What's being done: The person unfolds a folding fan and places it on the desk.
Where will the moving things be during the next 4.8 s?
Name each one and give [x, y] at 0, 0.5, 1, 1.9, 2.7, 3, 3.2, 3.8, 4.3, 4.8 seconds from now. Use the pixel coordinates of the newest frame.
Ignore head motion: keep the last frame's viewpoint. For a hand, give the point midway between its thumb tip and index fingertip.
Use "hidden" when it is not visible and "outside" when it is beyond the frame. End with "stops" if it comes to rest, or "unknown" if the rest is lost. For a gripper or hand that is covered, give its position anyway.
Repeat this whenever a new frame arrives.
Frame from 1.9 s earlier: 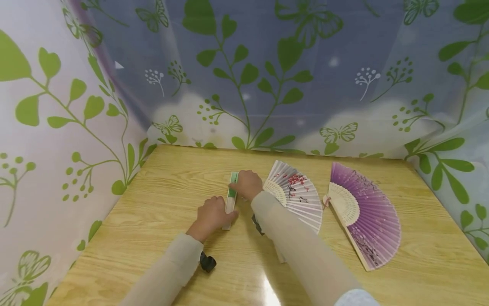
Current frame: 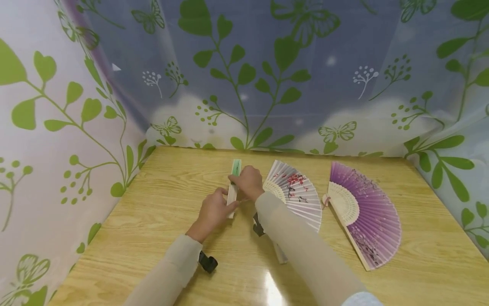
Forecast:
green folding fan: [233, 188] [237, 185] [240, 186] [251, 193] [252, 193] [252, 192] [253, 191] [253, 184] [255, 182] [253, 178]
left hand: [234, 196] [236, 193] [240, 195] [249, 205] [249, 205] [248, 203] [248, 202] [246, 201] [248, 198] [247, 197]
right hand: [236, 178] [239, 175] [243, 174] [255, 181] [257, 182] [258, 181] [258, 180] [261, 180] [265, 178] [266, 181]

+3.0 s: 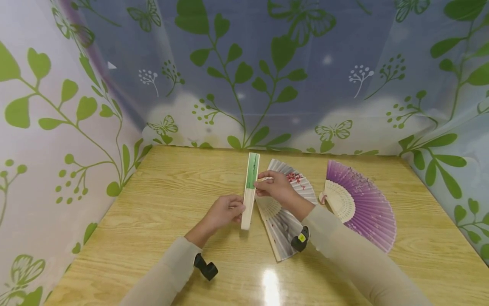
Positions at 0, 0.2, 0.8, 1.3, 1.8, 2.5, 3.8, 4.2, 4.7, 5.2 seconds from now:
green folding fan: [250, 190] [250, 190] [250, 183] [252, 181] [250, 176] [247, 171] [243, 170] [241, 167] [237, 166] [233, 164]
left hand: [246, 202] [246, 201] [244, 199] [246, 197] [244, 196] [237, 189] [230, 185] [227, 182] [222, 179] [214, 175]
right hand: [255, 179] [255, 179] [258, 179] [263, 177] [263, 180] [264, 184] [265, 189] [265, 189] [262, 191] [255, 193]

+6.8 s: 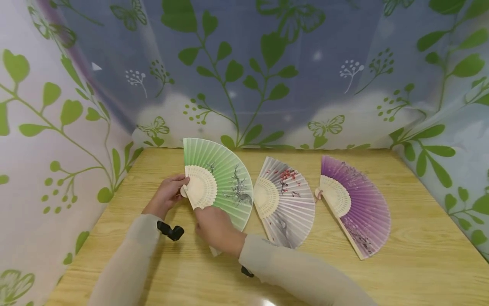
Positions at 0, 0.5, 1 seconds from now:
green folding fan: [215, 183] [211, 193] [210, 201]
left hand: [192, 175] [190, 181] [192, 189]
right hand: [203, 219] [192, 229] [187, 233]

